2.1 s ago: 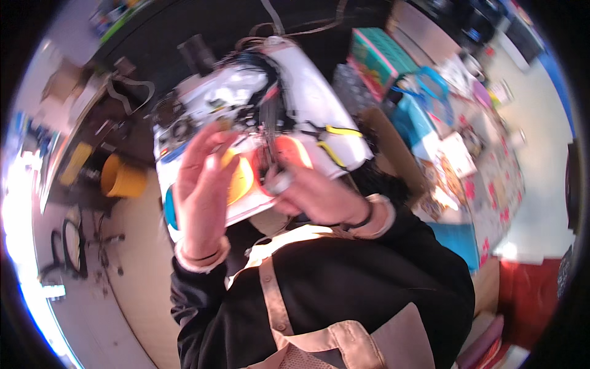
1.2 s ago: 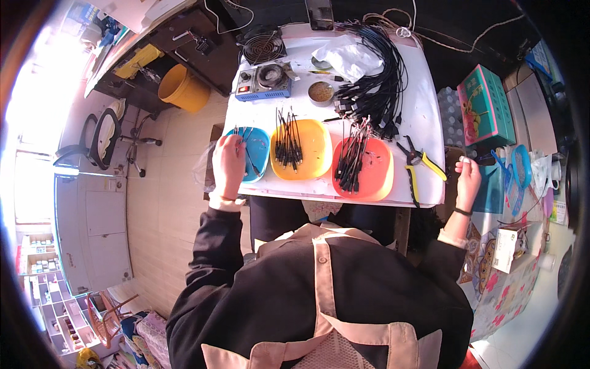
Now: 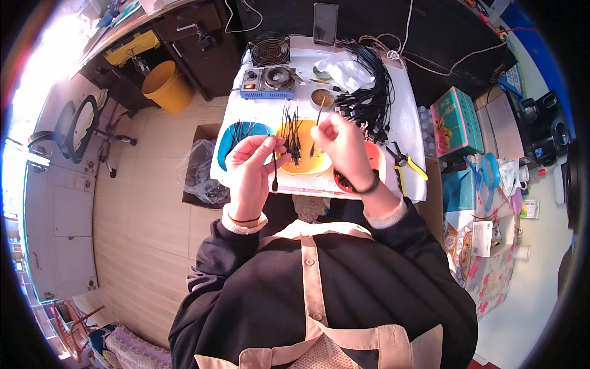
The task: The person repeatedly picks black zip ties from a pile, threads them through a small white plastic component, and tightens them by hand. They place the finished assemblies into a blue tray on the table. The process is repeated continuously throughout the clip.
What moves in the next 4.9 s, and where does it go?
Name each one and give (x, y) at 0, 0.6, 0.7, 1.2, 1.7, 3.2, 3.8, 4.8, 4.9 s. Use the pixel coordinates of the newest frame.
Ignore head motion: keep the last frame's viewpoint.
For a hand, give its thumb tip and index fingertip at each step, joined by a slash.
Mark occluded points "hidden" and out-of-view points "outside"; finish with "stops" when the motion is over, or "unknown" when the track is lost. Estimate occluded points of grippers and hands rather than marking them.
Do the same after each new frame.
short black connector cable: (275, 168) (315, 193) (316, 198) (323, 185) (318, 195) (333, 177) (315, 184) (329, 165) (332, 168)
short black connector cable: (316, 129) (315, 188) (320, 198) (325, 185) (320, 196) (334, 178) (315, 186) (329, 168) (332, 170)
short black connector cable: hidden hidden hidden hidden hidden hidden (353, 157) (362, 149) (360, 152)
left hand: (269, 141)/(273, 141) (308, 161)/(309, 158) (309, 161)/(310, 159) (317, 177)/(318, 176) (317, 189)/(320, 186) (333, 184)/(339, 178) (322, 161)/(329, 159) (336, 146)/(343, 141) (342, 145)/(348, 139)
right hand: (314, 131)/(322, 134) (314, 182)/(320, 177) (318, 181)/(323, 175) (337, 172)/(329, 165) (333, 179)/(322, 174) (344, 172)/(336, 171) (356, 152)/(360, 157) (372, 128)/(374, 127) (370, 132)/(372, 130)

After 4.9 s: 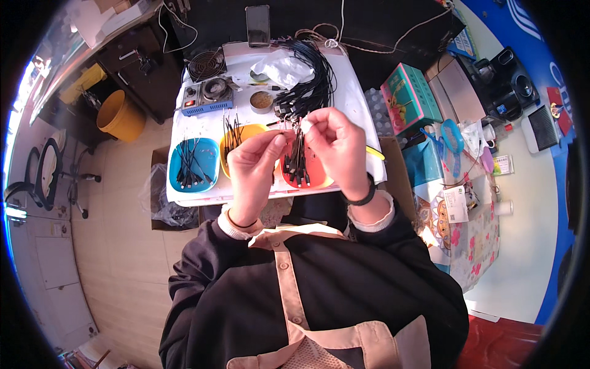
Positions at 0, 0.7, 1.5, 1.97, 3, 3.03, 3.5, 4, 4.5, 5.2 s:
short black connector cable: (273, 168) (291, 185) (288, 177) (276, 166) hidden hidden hidden hidden hidden hidden
short black connector cable: (273, 171) (291, 188) (288, 178) (276, 168) hidden hidden hidden hidden hidden hidden
short black connector cable: (300, 146) (294, 171) (293, 173) (279, 164) hidden hidden hidden hidden hidden hidden
long black USB cable: hidden hidden hidden (329, 92) (265, 160) (268, 167) (278, 180) (279, 180) (287, 192) (277, 189)
left hand: (278, 143)/(284, 135) (294, 154)/(301, 149) (292, 170)/(299, 169) (279, 159)/(287, 160) (253, 183)/(263, 181) (254, 192)/(265, 189) (268, 177)/(278, 171) (273, 180)/(282, 173) (283, 197)/(292, 191) (277, 189)/(285, 189)
right hand: (306, 123)/(308, 122) (308, 143)/(304, 143) (312, 144)/(303, 145) (326, 82)/(330, 89) (291, 178)/(286, 176) (299, 166)/(290, 164) (295, 172)/(295, 166) (297, 172)/(294, 169) (297, 181)/(284, 174) (281, 180)/(296, 182)

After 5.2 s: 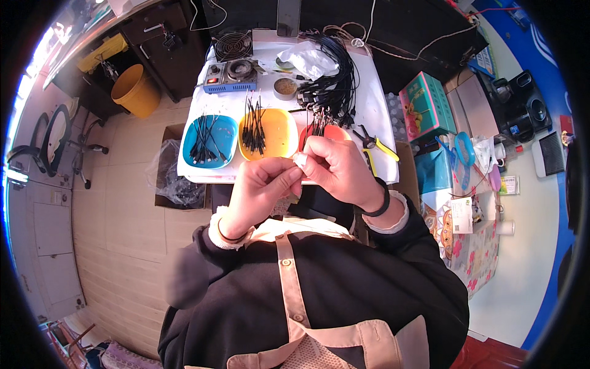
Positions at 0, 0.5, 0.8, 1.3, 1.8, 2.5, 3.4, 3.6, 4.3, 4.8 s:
long black USB cable: (297, 171) (297, 185) (304, 186) (301, 177) (303, 186) (288, 192) (296, 197) (298, 198) (303, 203) (305, 194)
left hand: (297, 171)/(305, 172) (291, 183)/(300, 192) (300, 189)/(304, 192) (290, 181)/(297, 173) (292, 200)/(301, 184) (284, 194)/(291, 192) (294, 199)/(295, 195) (295, 198)/(299, 197) (296, 202)/(308, 199) (301, 195)/(308, 190)
right hand: (303, 162)/(316, 166) (324, 185)/(324, 169) (321, 186)/(318, 177) (323, 179)/(322, 168) (319, 183)/(311, 193) (331, 182)/(332, 171) (316, 194)/(314, 187) (318, 196)/(317, 188) (315, 202)/(316, 195) (311, 194)/(314, 184)

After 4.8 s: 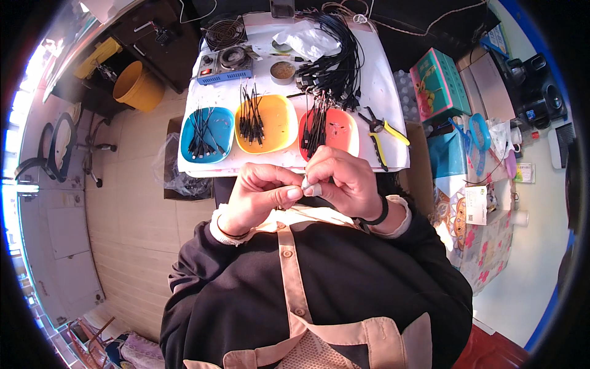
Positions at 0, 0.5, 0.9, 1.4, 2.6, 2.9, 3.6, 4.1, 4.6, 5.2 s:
long black USB cable: (300, 191) (249, 143) (239, 159) (238, 156) (204, 172) (235, 131) (441, 144) hidden hidden hidden
short black connector cable: hidden hidden hidden hidden hidden hidden hidden (206, 136) (189, 122) (211, 134)
left hand: (296, 192)/(304, 186) (281, 71)/(282, 68) (285, 74)/(282, 74) (275, 68)/(275, 66) (219, 65)/(218, 62) (233, 80)/(240, 79) (212, 140)/(215, 133) (203, 125)/(201, 122) (182, 111)/(181, 108) (209, 128)/(215, 123)
right hand: (306, 191)/(309, 181) (338, 131)/(330, 131) (336, 136)/(328, 136) (333, 136)/(327, 137) (319, 144)/(313, 143) (270, 145)/(263, 121) (436, 169)/(436, 172) (420, 143)/(419, 146) (264, 109)/(271, 117) (261, 97)/(264, 102)

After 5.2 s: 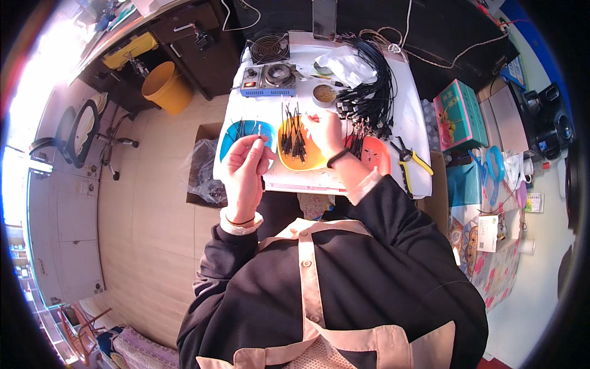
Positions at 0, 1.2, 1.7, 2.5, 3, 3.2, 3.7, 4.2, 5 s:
short black connector cable: (259, 148) (335, 201) (325, 231) (332, 203) (320, 190) (315, 199) (341, 200) (348, 201) (347, 228)
short black connector cable: (304, 129) (338, 200) (327, 231) (333, 203) (321, 190) (316, 201) (340, 203) (350, 201) (349, 230)
short black connector cable: hidden hidden hidden hidden (358, 154) (367, 156) (348, 191) (355, 195) (350, 230)
left hand: (258, 142)/(264, 138) (330, 190)/(335, 186) (324, 213)/(328, 212) (330, 204)/(333, 199) (321, 183)/(325, 179) (319, 179)/(325, 175) (345, 175)/(353, 171) (353, 189)/(358, 187) (354, 196)/(361, 204)
right hand: (302, 117)/(304, 121) (351, 185)/(346, 178) (341, 209)/(334, 199) (345, 189)/(332, 186) (360, 147)/(365, 151) (366, 150)/(370, 156) (351, 204)/(357, 202) (363, 190)/(365, 184) (373, 195)/(369, 187)

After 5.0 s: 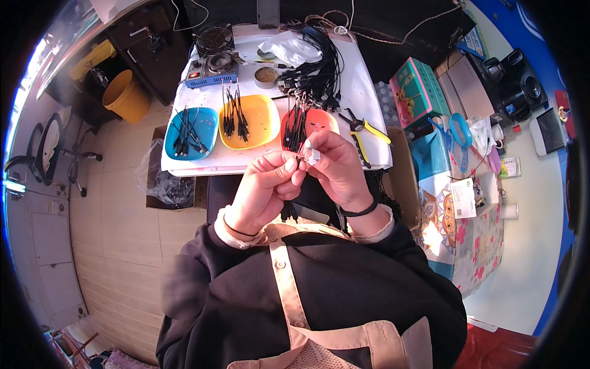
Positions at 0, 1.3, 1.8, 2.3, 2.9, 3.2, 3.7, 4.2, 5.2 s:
short black connector cable: (289, 196) (291, 174) (298, 164) (295, 164) (282, 141) (282, 143) (265, 161) (240, 187) (270, 167)
short black connector cable: (291, 197) (292, 174) (299, 164) (296, 164) (283, 141) (283, 145) (266, 163) (241, 189) (271, 167)
short black connector cable: (293, 197) (295, 171) (301, 163) (298, 162) (284, 140) (285, 145) (268, 163) (244, 190) (272, 166)
long black USB cable: hidden hidden hidden hidden (336, 91) (304, 173) (247, 106) (249, 162) (271, 163)
left hand: (292, 159)/(301, 165) (295, 159)/(303, 157) (294, 157)/(303, 157) (297, 157)/(304, 156) (280, 136)/(289, 138) (287, 108)/(302, 111) (247, 131)/(261, 133) (239, 150)/(251, 141) (265, 165)/(278, 163)
right hand: (313, 154)/(308, 148) (314, 149)/(310, 142) (314, 147)/(312, 150) (306, 150)/(308, 143) (336, 79)/(339, 88) (307, 148)/(310, 151) (288, 137)/(281, 136) (282, 144)/(285, 134) (291, 156)/(278, 150)

